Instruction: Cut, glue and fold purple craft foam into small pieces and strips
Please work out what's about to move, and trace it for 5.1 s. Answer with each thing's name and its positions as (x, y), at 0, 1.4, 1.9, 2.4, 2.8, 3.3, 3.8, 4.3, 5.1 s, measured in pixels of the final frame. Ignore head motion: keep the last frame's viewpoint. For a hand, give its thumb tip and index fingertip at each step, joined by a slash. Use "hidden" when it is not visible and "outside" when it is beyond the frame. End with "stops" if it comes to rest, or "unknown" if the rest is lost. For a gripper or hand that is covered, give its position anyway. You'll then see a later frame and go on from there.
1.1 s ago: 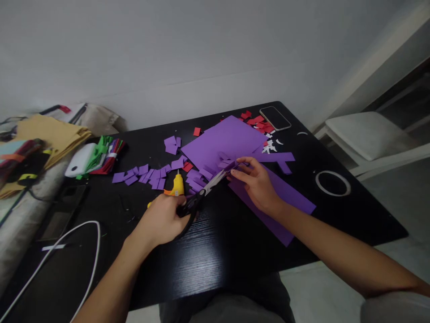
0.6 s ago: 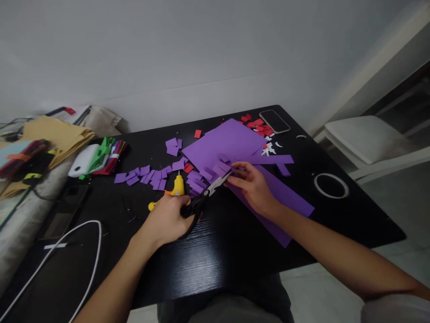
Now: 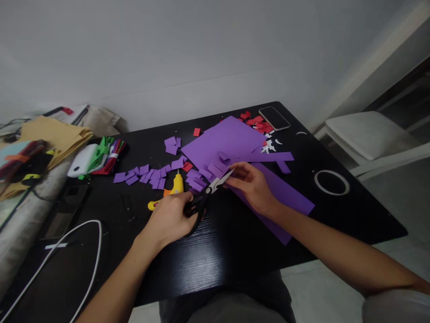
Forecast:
black-handled scissors: (205, 194) (204, 192) (200, 185) (190, 180) (181, 175) (204, 186) (204, 190) (207, 189) (208, 191)
small purple foam piece: (224, 173) (225, 174) (226, 173) (214, 191) (210, 189) (228, 171) (230, 165) (222, 165) (223, 170)
left hand: (200, 208)/(190, 212) (195, 205)/(189, 211) (197, 200)/(185, 212) unknown
right hand: (226, 180)/(231, 170) (227, 179)/(230, 168) (227, 179)/(232, 170) (222, 188)/(227, 181) (220, 195)/(217, 180) (231, 170)/(234, 163) (237, 163)/(241, 159) (229, 174)/(234, 167) (231, 174)/(232, 166)

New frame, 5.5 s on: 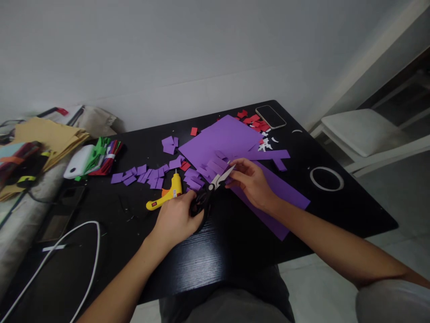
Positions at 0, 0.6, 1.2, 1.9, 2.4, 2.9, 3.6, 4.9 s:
black-handled scissors: (208, 190) (208, 190) (208, 189) (208, 189) (193, 177) (137, 176) stops
yellow hot glue gun: (175, 186) (175, 186) (175, 186) (175, 186) (175, 186) (175, 186) (174, 191) (159, 185)
small purple foam piece: (223, 170) (223, 169) (223, 169) (224, 170) (223, 173) (217, 176) (219, 179) (194, 194)
left hand: (203, 206)/(194, 209) (201, 205)/(195, 209) (202, 204)/(194, 208) (201, 206)/(194, 209) (189, 195)/(182, 202) (135, 189)/(129, 193) (168, 202)/(172, 189) (188, 187)/(180, 186)
right hand: (228, 172)/(231, 166) (228, 171)/(231, 166) (228, 171)/(231, 166) (228, 172)/(230, 166) (226, 173)/(229, 168) (223, 180)/(223, 168) (224, 181)/(221, 174) (195, 200)/(201, 191)

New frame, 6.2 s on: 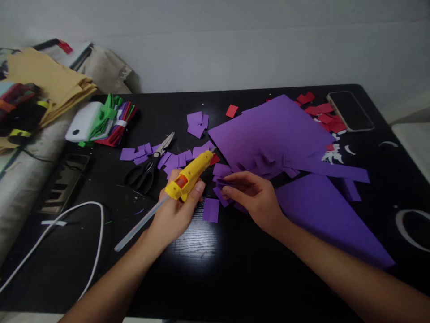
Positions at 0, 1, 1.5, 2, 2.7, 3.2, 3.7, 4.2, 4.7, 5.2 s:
yellow hot glue gun: (189, 176) (217, 183) (217, 182) (218, 182) (222, 185) (225, 188) (224, 188) (225, 188) (214, 165) (194, 181)
small purple foam piece: (220, 183) (234, 171) (235, 170) (235, 170) (235, 169) (235, 171) (234, 171) (234, 170) (233, 172) (214, 196)
left hand: (201, 185)/(201, 183) (203, 195)/(199, 197) (200, 194)/(194, 199) (201, 193)/(195, 198) (207, 197)/(201, 204) (208, 200)/(201, 208) (209, 199)/(203, 205) (209, 199)/(207, 200) (191, 180)/(191, 177) (207, 187)/(201, 179)
right hand: (223, 192)/(225, 179) (238, 170)/(238, 167) (240, 171)/(239, 166) (241, 169)/(238, 167) (241, 169)/(238, 167) (241, 170)/(235, 167) (240, 172)/(234, 167) (239, 172)/(236, 166) (239, 172)/(235, 169) (225, 198)/(217, 194)

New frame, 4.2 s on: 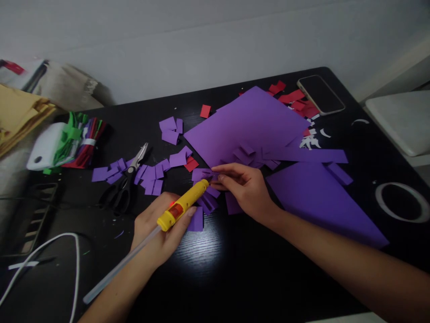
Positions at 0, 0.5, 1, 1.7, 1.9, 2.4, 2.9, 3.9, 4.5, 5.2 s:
yellow hot glue gun: (183, 205) (144, 189) (169, 186) (172, 192) (175, 193) (176, 194) (181, 196) (173, 196) (178, 198) (178, 204)
small purple foam piece: (211, 175) (209, 177) (193, 206) (194, 210) (195, 210) (195, 210) (195, 209) (193, 204) stops
left hand: (189, 209)/(188, 211) (164, 194)/(167, 189) (182, 198)/(180, 189) (191, 206)/(182, 200) (193, 207)/(182, 201) (193, 210)/(183, 201) (192, 209)/(183, 198) (188, 207)/(176, 197) (193, 210)/(179, 195) (189, 213)/(174, 196)
right hand: (216, 175)/(212, 170) (215, 176)/(211, 173) (204, 206)/(195, 203) (192, 213)/(195, 210) (191, 211)/(197, 211) (193, 212)/(198, 213) (194, 211)/(198, 210) (195, 208)/(196, 201) (197, 209)/(195, 193) (194, 214)/(198, 197)

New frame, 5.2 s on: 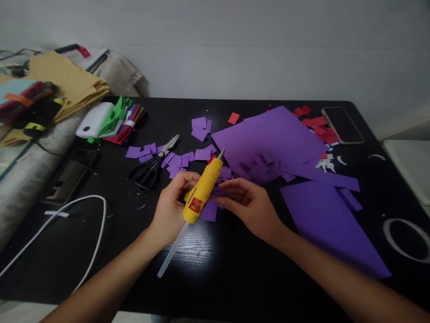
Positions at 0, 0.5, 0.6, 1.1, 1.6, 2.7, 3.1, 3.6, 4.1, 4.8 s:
yellow hot glue gun: (202, 190) (203, 196) (202, 196) (192, 177) (204, 184) (206, 185) (211, 191) (211, 191) (210, 190) (167, 147)
small purple foam piece: (217, 192) (218, 193) (220, 193) (234, 169) (233, 170) stops
left hand: (210, 200)/(201, 183) (211, 202)/(201, 185) (213, 202)/(201, 185) (198, 186)/(201, 183) (206, 194)/(205, 194) (207, 192)/(202, 194) (212, 198)/(209, 198) (212, 198)/(204, 203) (211, 196)/(209, 195) (170, 164)/(165, 152)
right hand: (217, 201)/(220, 189) (223, 191)/(219, 191) (225, 189)/(220, 188) (234, 177)/(238, 171) (236, 179)/(238, 170) (235, 179)/(239, 168) (234, 179)/(237, 168) (232, 180)/(235, 169) (234, 179)/(236, 168) (235, 178)/(237, 166)

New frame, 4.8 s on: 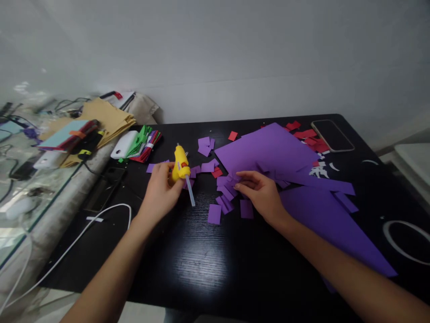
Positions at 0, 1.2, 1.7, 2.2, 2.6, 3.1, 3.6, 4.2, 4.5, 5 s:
yellow hot glue gun: (181, 162) (176, 147) stops
small purple foam piece: (233, 181) (220, 200) stops
left hand: (182, 176)/(179, 167) (219, 205)/(220, 185) (221, 205)/(220, 193) (220, 204)/(219, 198) (221, 203)/(220, 196) (220, 203)/(218, 207) (220, 201)/(218, 205) (221, 204)/(216, 211) stops
right hand: (235, 185)/(237, 176) (226, 206)/(223, 195) (225, 209)/(221, 197) (223, 204)/(224, 194) (223, 203)/(223, 194) (221, 203)/(222, 205) (223, 202)/(224, 204) (223, 203)/(225, 207) stops

